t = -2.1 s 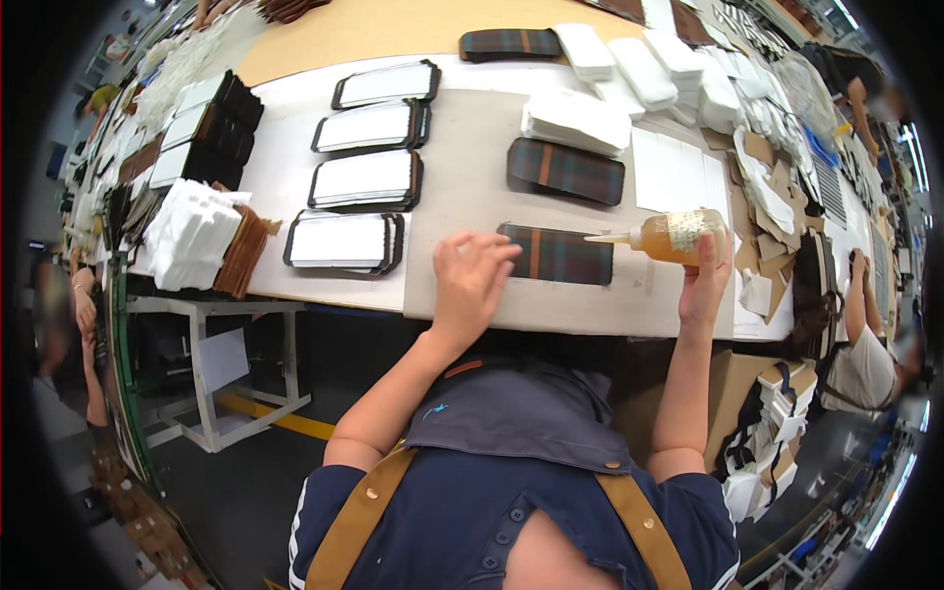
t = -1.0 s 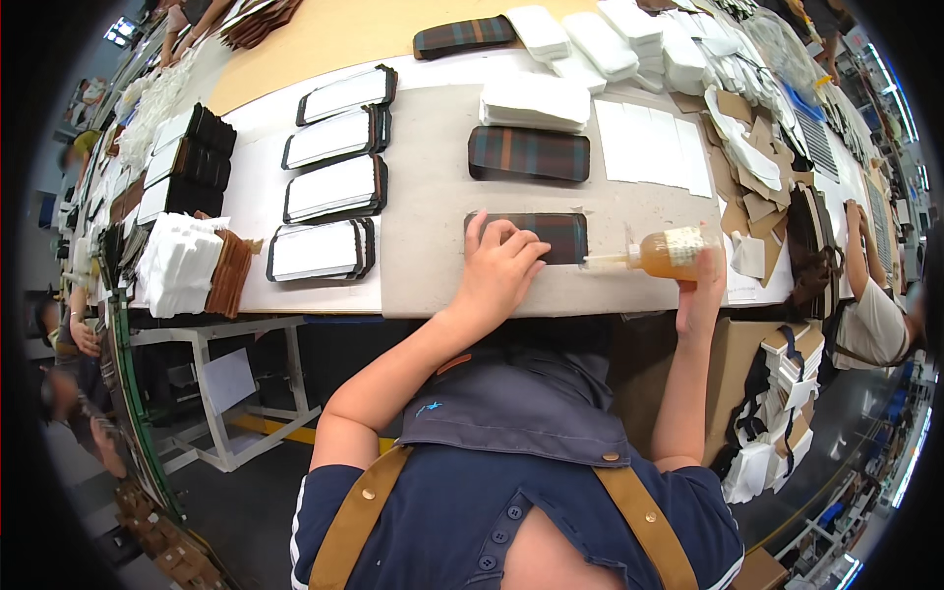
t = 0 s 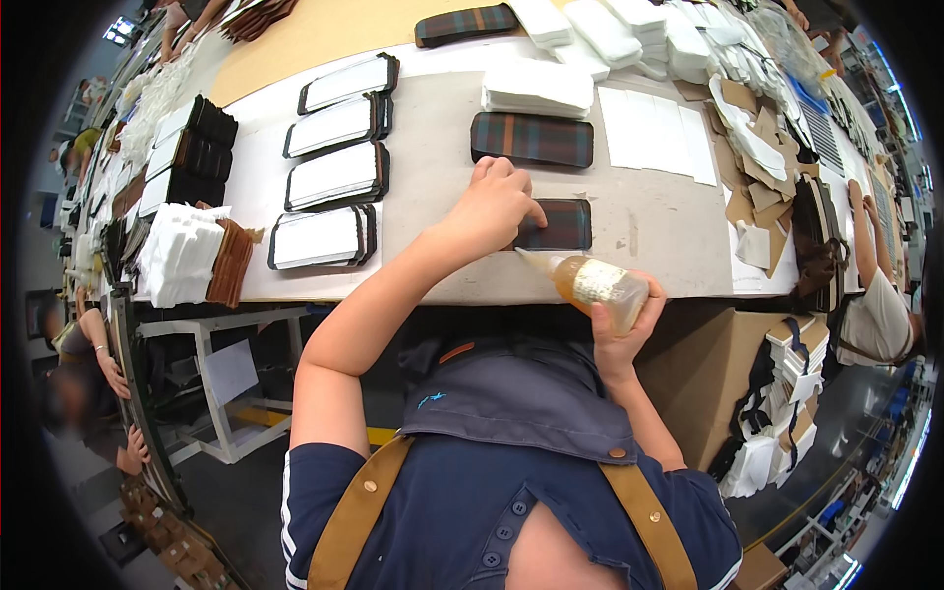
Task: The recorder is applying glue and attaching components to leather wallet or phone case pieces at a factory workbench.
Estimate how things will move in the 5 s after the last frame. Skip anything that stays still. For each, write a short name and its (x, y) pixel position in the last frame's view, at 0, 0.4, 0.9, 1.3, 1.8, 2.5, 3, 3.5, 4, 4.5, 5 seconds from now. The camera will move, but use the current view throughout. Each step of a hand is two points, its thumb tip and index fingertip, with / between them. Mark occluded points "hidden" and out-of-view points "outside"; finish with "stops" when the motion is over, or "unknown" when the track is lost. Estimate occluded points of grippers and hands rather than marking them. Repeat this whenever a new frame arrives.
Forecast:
glue squeeze bottle: (596, 286) (580, 273) (754, 263) stops
thin white lining sheet: hidden hidden hidden (540, 79) (523, 64) (556, 149) (561, 190) (536, 222) stops
left hand: (504, 218)/(538, 222) (501, 218)/(538, 225) (488, 206)/(527, 202) (481, 179)/(496, 158) (510, 123)/(518, 95) (541, 149)/(547, 147) (512, 183)/(521, 187) (475, 236)/(466, 234) (474, 236)/(461, 235) (474, 234)/(472, 217) (472, 237)/(489, 218)
right hand: (589, 299)/(636, 274) (586, 286)/(619, 256) (771, 277)/(776, 274) (549, 108)/(553, 91) (535, 90)/(543, 89) (546, 201)/(541, 180) (593, 203)/(581, 202) (567, 230)/(589, 229) (563, 231)/(585, 227) (569, 228)/(587, 225) (572, 226)/(583, 210)

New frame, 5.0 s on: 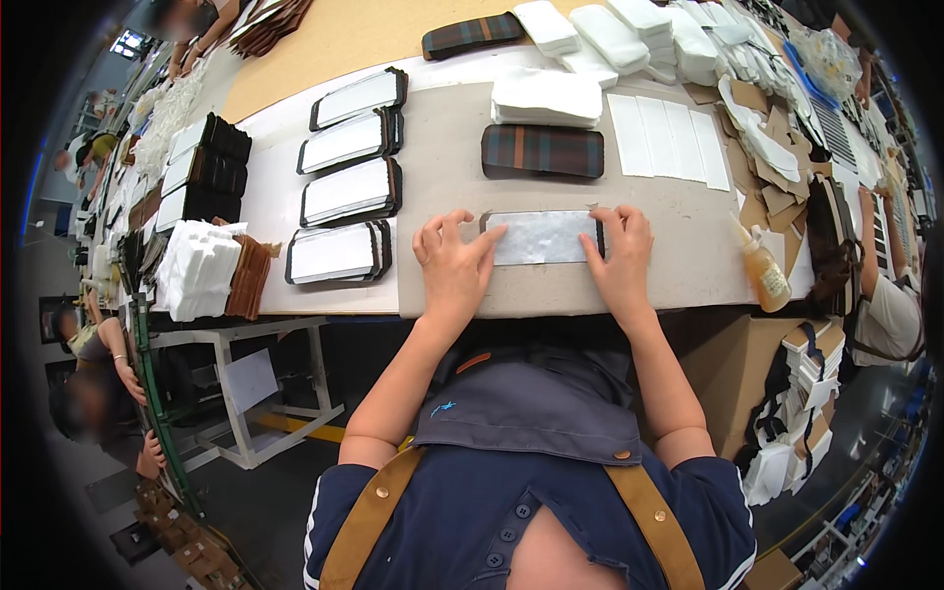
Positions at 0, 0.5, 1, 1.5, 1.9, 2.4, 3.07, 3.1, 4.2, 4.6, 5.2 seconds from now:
white stiffener strip: (628, 136) (628, 136) (628, 136) (658, 124) (595, 209) (555, 215) (535, 235) stops
left hand: (486, 250)/(502, 231) (482, 245)/(477, 212) (526, 291)/(510, 226) (451, 256)/(443, 219) (548, 207)/(541, 195) (516, 212)/(526, 207) (481, 250)/(479, 228) (481, 251)/(479, 229) (491, 253)/(490, 232) stops
right hand: (585, 237)/(595, 221) (597, 243)/(620, 206) (622, 232)/(633, 190) (675, 159)/(674, 151) (662, 234)/(656, 222) (580, 239)/(593, 192) (566, 256)/(565, 215) (565, 256)/(563, 215) (564, 257)/(564, 215) (595, 232)/(587, 214) (597, 229)/(596, 212)

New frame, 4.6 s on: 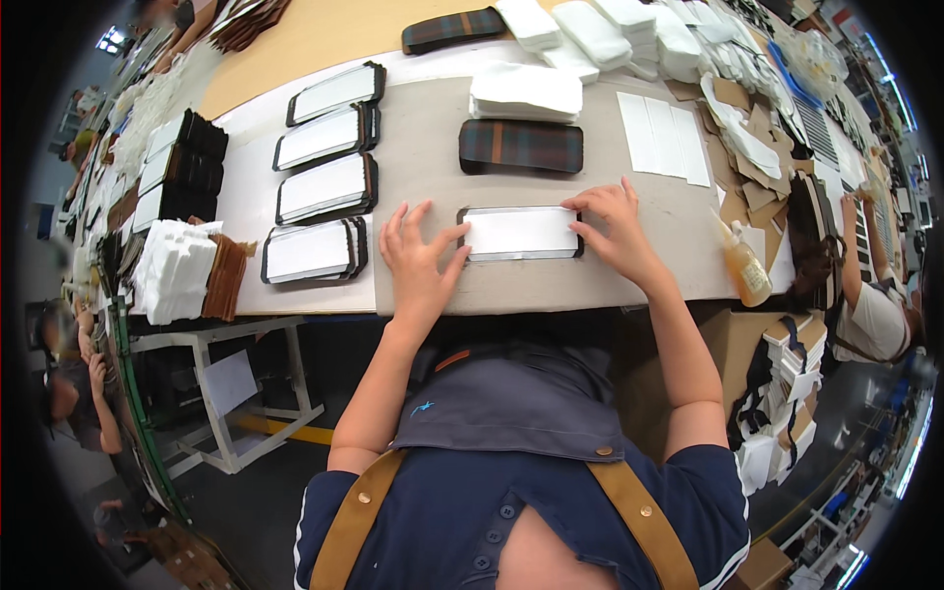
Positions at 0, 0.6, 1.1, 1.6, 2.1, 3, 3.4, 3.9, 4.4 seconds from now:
plaid case panel: (519, 233) (519, 233) (519, 233) (519, 233) (515, 235) (321, 79) (335, 90) stops
white stiffener strip: (521, 230) (521, 231) (522, 225) (521, 230) (514, 236) (320, 78) (335, 90) stops
plaid case panel: (521, 146) (521, 146) (521, 146) (521, 146) (521, 146) (526, 146) (521, 145) (518, 155) (520, 233)
left hand: (465, 250)/(466, 230) (466, 248)/(466, 228) (532, 276)/(517, 219) (514, 298)/(494, 235) (453, 236)/(422, 201) (279, 87)/(280, 88) (287, 107)/(276, 103) (371, 193)/(371, 174) (482, 279)/(483, 241)
right hand: (575, 228)/(567, 210) (577, 224)/(576, 207) (526, 276)/(529, 219) (552, 289)/(550, 247) (578, 217)/(589, 216) (565, 175)/(558, 149) (561, 168)/(553, 148) (561, 189)/(559, 184) (565, 255)/(561, 236)

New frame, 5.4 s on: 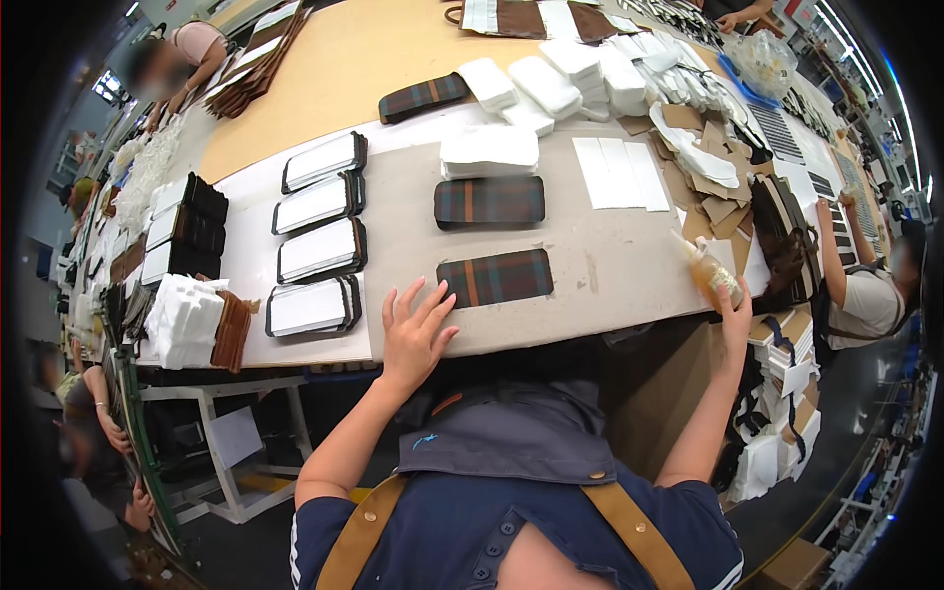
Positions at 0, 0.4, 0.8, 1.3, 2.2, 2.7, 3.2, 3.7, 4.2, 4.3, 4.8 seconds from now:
glue squeeze bottle: (712, 277) (738, 270) (699, 271) (645, 266) (612, 274) (613, 275) (573, 278) (509, 277) (496, 232) (492, 232) (500, 264)
left hand: (455, 329)/(451, 300) (503, 290)/(513, 269) (516, 277)/(539, 257) (465, 274)/(469, 254) (420, 294)/(417, 289) unknown
right hand: (725, 282)/(739, 276) (763, 283)/(750, 271) (728, 275)/(721, 252) (661, 272)/(665, 251) (624, 274)/(643, 262) (623, 275)/(642, 263) (580, 282)/(609, 265) (518, 286)/(551, 253) (519, 227)/(530, 187) (514, 229)/(524, 188) (524, 257)/(530, 215)

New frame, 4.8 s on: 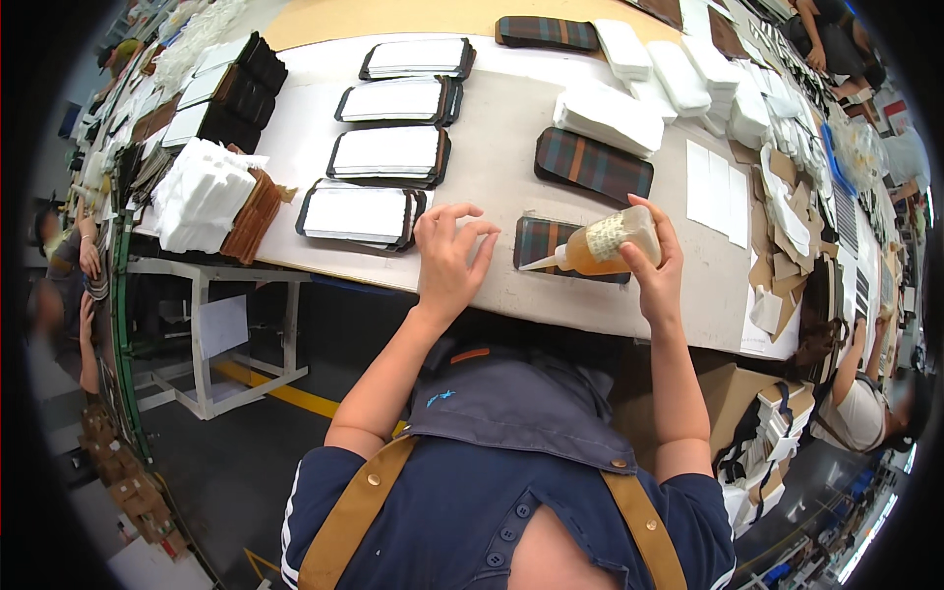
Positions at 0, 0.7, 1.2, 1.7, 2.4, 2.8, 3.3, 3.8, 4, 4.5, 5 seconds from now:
glue squeeze bottle: (608, 243) (706, 239) (706, 268) (687, 331) (628, 331) (615, 300) (777, 323) (784, 328) stops
plaid case panel: (558, 246) (574, 251) (575, 249) stops
thin white lining sheet: hidden hidden hidden hidden hidden hidden hidden (610, 109) (599, 99) (763, 132) (595, 224)
left hand: (490, 239)/(492, 231) (509, 255)/(540, 255) (507, 254)/(539, 254) (475, 238)/(505, 223) (467, 236)/(500, 228) (472, 235)/(501, 230) (470, 235)/(500, 227) (476, 231)/(494, 211) (512, 205)/(532, 186) (611, 163)/(609, 128) (589, 210)/(600, 209)
right hand: (620, 242)/(635, 199) (727, 237)/(738, 215) (725, 263)/(732, 237) (694, 342)/(716, 326) (617, 346)/(667, 332) (637, 318)/(657, 289) (792, 339)/(792, 347) (608, 127)/(611, 117) (600, 120)/(607, 120) (763, 163)/(758, 163) (657, 238)/(649, 215)

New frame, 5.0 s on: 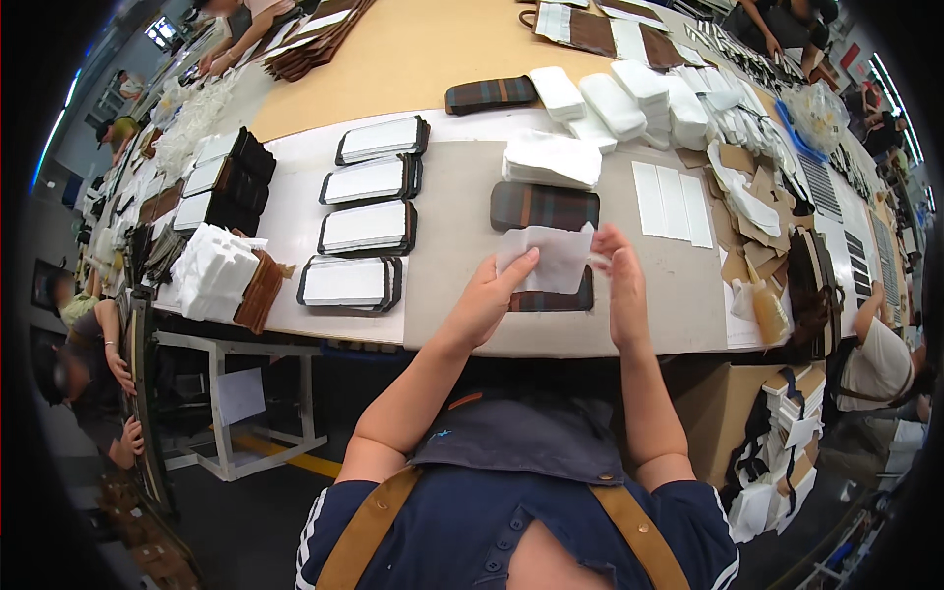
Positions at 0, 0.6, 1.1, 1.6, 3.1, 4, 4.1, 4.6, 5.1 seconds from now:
thin white lining sheet: (544, 258) (549, 283) (541, 284) (538, 285) (537, 284) (544, 288) stops
white stiffener strip: (649, 199) (649, 199) (649, 199) (649, 199) (649, 199) (650, 193) (649, 191) (630, 233) (637, 227)
white stiffener strip: (674, 204) (674, 204) (674, 204) (674, 204) (674, 204) (672, 192) (670, 191) (654, 249) (711, 216)
left hand: (532, 247)/(548, 245) (511, 262)/(526, 269) (495, 288)/(492, 299) (495, 296)/(479, 295) (485, 292)/(491, 279) (491, 303)/(479, 277) (490, 303)/(479, 278) (580, 265)/(554, 203) (609, 240)/(600, 230)
right hand: (603, 258)/(596, 240) (582, 287)/(575, 283) (582, 286)/(589, 294) (578, 291)/(594, 294) (584, 294)/(591, 270) (662, 236)/(658, 227) (661, 235)/(658, 228) (673, 264)/(671, 255) (724, 267)/(720, 260)

